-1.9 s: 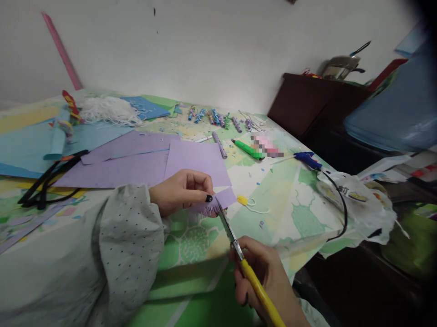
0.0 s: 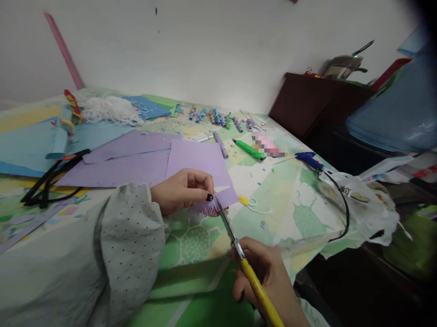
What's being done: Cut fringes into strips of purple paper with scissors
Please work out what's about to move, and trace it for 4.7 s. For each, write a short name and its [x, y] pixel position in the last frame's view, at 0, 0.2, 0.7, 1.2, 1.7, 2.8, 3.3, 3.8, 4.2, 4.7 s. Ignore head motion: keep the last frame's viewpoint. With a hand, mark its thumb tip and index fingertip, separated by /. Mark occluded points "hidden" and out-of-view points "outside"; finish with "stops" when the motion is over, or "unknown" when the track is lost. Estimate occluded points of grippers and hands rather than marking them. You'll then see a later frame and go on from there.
right hand: [222, 292]/[240, 272] [222, 293]/[240, 273] [222, 292]/[241, 273] [219, 289]/[242, 274] [219, 287]/[242, 273] [225, 305]/[241, 274] [224, 299]/[239, 273] [221, 298]/[242, 274] stops

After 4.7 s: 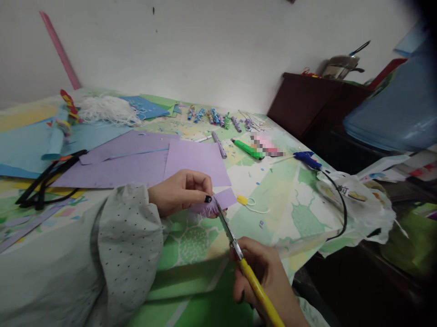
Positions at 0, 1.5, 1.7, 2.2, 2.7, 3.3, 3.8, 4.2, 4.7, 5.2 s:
yellow and red handled scissors: [243, 263] [243, 263] [243, 263] [244, 263] [247, 265] [274, 209] [250, 149] [250, 152] [254, 150] [256, 149]
fringed purple paper strip: [211, 204] [211, 203] [212, 203] [211, 203] [212, 201] [205, 188] [215, 169] [219, 170] [226, 161] [228, 164]
left hand: [214, 202]/[207, 199] [214, 203]/[207, 200] [214, 202]/[207, 200] [213, 202]/[206, 199] [214, 199]/[206, 197] [213, 176]/[204, 183] [228, 161]/[217, 164] [233, 161]/[222, 165] [238, 163]/[231, 168] [234, 170]/[227, 174]
right hand: [219, 296]/[242, 274] [217, 293]/[242, 275] [216, 292]/[241, 275] [220, 299]/[238, 273] [230, 305]/[238, 272] [256, 215]/[252, 208] [237, 155]/[240, 152] [238, 158]/[240, 153] [243, 157]/[245, 151] [244, 156]/[246, 147]

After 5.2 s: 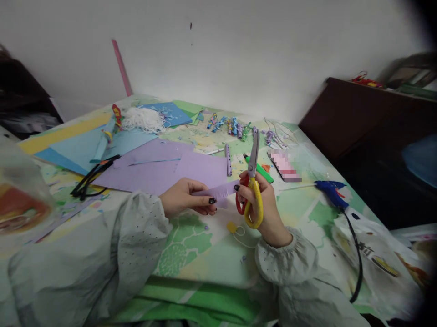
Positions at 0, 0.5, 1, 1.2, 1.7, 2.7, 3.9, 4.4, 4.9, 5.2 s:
yellow and red handled scissors: [251, 182] [249, 182] [237, 180] [235, 181] [238, 192] [237, 205] [237, 202] [235, 201] stops
fringed purple paper strip: [217, 193] [216, 192] [211, 188] [210, 187] [202, 171] [196, 177] stops
left hand: [219, 202]/[215, 203] [211, 202]/[212, 189] [220, 187]/[217, 188] [217, 187]/[214, 189] [207, 168]/[206, 170] [203, 170]/[203, 172] stops
right hand: [236, 188]/[241, 178] [234, 182]/[237, 177] [222, 182]/[227, 177] [220, 185]/[227, 181] [222, 200]/[232, 199] [223, 219]/[232, 212] [224, 217]/[233, 210] [219, 216]/[232, 209] stops

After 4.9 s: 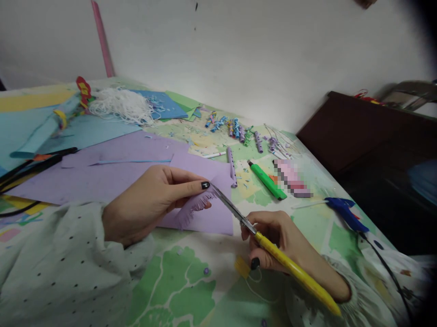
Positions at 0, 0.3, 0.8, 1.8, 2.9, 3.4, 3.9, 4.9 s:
right hand: [241, 267]/[252, 247] [243, 266]/[253, 246] [244, 264]/[256, 247] [242, 263]/[257, 248] [240, 265]/[260, 247] [242, 265]/[260, 249] [244, 268]/[258, 250] [249, 278]/[260, 252]

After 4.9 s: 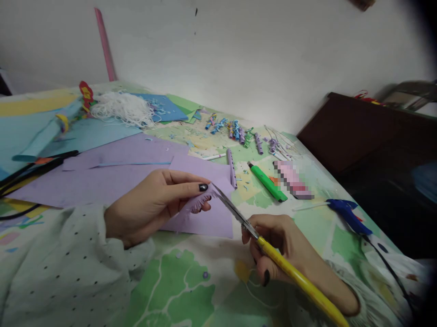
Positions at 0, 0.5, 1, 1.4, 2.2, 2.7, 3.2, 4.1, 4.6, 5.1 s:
right hand: [243, 283]/[257, 255] [247, 271]/[249, 250] [246, 268]/[248, 250] [246, 266]/[250, 249] [240, 267]/[254, 251] [236, 267]/[253, 250] [235, 266]/[254, 250] [232, 279]/[258, 253] [237, 277]/[253, 252] [249, 276]/[252, 251]

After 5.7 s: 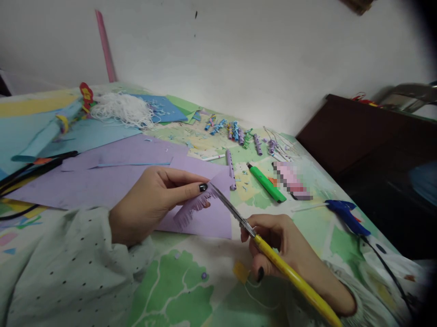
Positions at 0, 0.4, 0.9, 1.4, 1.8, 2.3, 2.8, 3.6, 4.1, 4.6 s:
right hand: [243, 277]/[253, 251] [239, 278]/[253, 251] [239, 276]/[252, 252] [241, 273]/[251, 252] [236, 277]/[254, 254] [234, 282]/[254, 255] [232, 280]/[254, 255] [239, 283]/[253, 254] [237, 281]/[252, 251] [238, 276]/[255, 253]

